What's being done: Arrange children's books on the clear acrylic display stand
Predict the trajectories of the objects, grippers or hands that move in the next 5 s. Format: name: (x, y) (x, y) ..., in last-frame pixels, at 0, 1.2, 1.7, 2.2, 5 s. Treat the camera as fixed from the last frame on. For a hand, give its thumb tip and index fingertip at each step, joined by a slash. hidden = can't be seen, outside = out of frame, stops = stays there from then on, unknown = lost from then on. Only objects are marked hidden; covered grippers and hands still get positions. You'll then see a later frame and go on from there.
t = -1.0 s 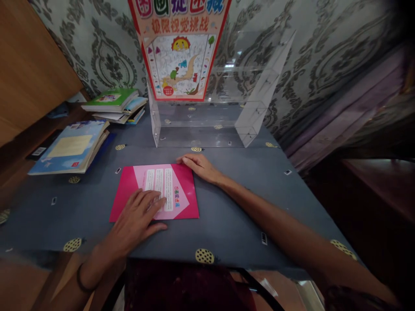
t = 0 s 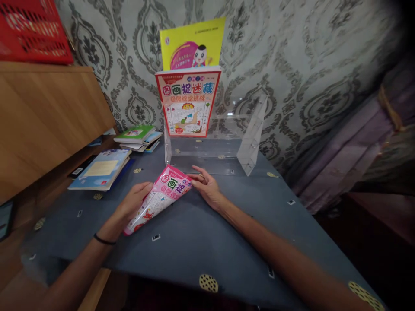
pink picture puzzle book: (160, 198) (171, 211) (172, 203) (169, 205) (172, 187)
left hand: (158, 184)/(157, 191) (148, 187)/(147, 179) (145, 188)/(148, 180) (146, 189)/(148, 181) (141, 178)/(140, 173)
right hand: (191, 181)/(191, 167) (175, 202)/(181, 205) unknown

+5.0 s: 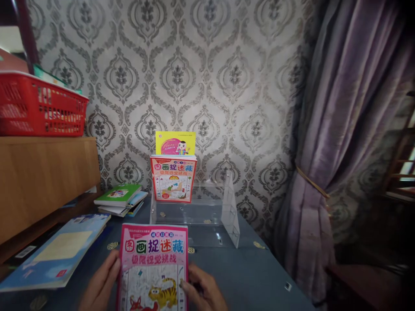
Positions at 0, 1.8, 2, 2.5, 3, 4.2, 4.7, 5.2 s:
pink picture puzzle book: (154, 275) (174, 173) (174, 176) stops
left hand: (117, 260)/(116, 252) (157, 166)/(157, 166) (157, 171)/(155, 173) (156, 172)/(154, 174) (156, 168)/(156, 172) unknown
right hand: (183, 280)/(172, 283) (191, 174)/(190, 177) (190, 178)/(190, 181) (190, 180)/(191, 180) (191, 181)/(190, 184) (191, 175)/(189, 183) (191, 176)/(190, 185) (189, 179)/(189, 186)

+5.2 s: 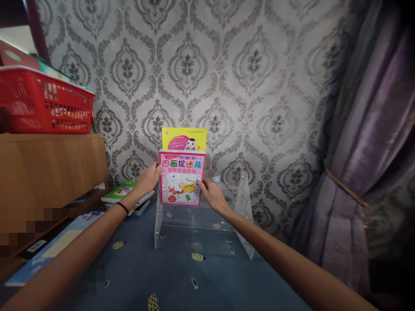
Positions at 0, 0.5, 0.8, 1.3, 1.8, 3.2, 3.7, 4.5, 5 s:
blue fairy tale book: (60, 244) (60, 244) (60, 244) (60, 244) (60, 242) outside (128, 281) (126, 283) (124, 281)
left hand: (161, 165)/(161, 172) (160, 170)/(160, 176) (155, 187)/(156, 185) (93, 259)/(92, 237) (60, 253)/(62, 252) outside (99, 239)/(105, 238) (120, 287)/(126, 260) (117, 283)/(122, 260)
right hand: (198, 181)/(198, 188) (197, 183)/(197, 187) (199, 186)/(198, 187) (198, 204)/(197, 195) (171, 269)/(164, 263) outside/(126, 307) (149, 276)/(145, 277) (147, 283)/(150, 262) (146, 292)/(147, 267)

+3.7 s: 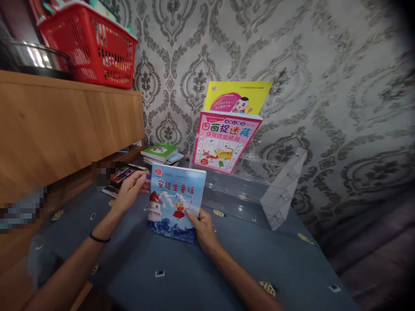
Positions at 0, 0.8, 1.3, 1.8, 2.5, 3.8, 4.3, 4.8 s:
blue fairy tale book: (176, 204) (172, 206) (171, 204) (171, 205) (159, 219) (165, 233) (166, 234) (166, 241)
left hand: (150, 175)/(151, 177) (162, 210)/(164, 197) (160, 207)/(162, 196) (160, 205)/(162, 196) (155, 204)/(157, 199) (160, 217)/(165, 207) (160, 209)/(161, 196) (161, 214)/(161, 207)
right hand: (185, 210)/(180, 211) (182, 214)/(182, 204) (180, 219)/(180, 206) (181, 218)/(179, 207) (176, 225)/(172, 223) (167, 246)/(179, 221) (164, 262)/(181, 223) (188, 233)/(191, 216)

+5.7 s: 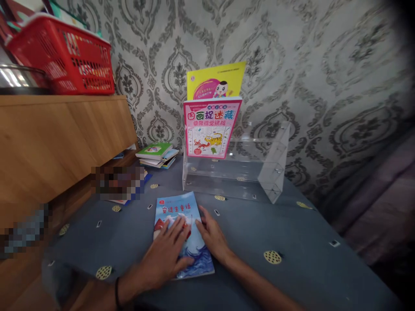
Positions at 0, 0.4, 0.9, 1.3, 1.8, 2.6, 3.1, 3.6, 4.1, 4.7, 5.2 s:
blue fairy tale book: (182, 232) (177, 233) (178, 237) (177, 228) (179, 226) (189, 208) (207, 176) (213, 145) outside (232, 29) (220, 67)
left hand: (192, 261)/(192, 226) (205, 281)/(206, 240) (192, 215)/(193, 206) (168, 201)/(165, 194) (152, 215)/(150, 210) (176, 192)/(176, 189) (195, 159)/(191, 156) (200, 132)/(192, 135) outside (215, 23)/(210, 21) (210, 68)/(203, 68)
right hand: (196, 220)/(197, 206) (197, 220)/(193, 207) (196, 219)/(193, 207) (195, 221)/(193, 207) (197, 220)/(195, 206) (207, 200)/(200, 198) (223, 165)/(221, 166) (233, 139)/(231, 140) outside (269, 34)/(268, 27) (247, 76)/(246, 71)

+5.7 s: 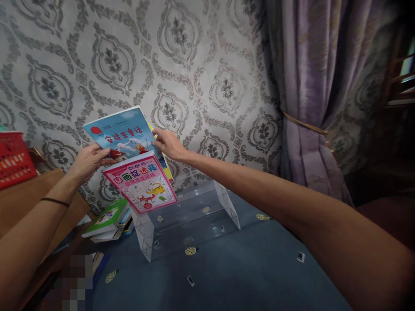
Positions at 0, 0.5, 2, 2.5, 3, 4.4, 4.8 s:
blue fairy tale book: (127, 144) (130, 148) (135, 150) (138, 151) (138, 151) (134, 152) (133, 152)
left hand: (115, 148)/(114, 147) (118, 153)/(118, 152) (124, 159)/(127, 154) (128, 166)/(129, 162) unknown
right hand: (153, 143)/(150, 140) (154, 147)/(153, 145) (165, 165)/(165, 166) (161, 159)/(162, 159) (161, 159)/(160, 154) (153, 154)/(162, 159) (152, 155)/(161, 159)

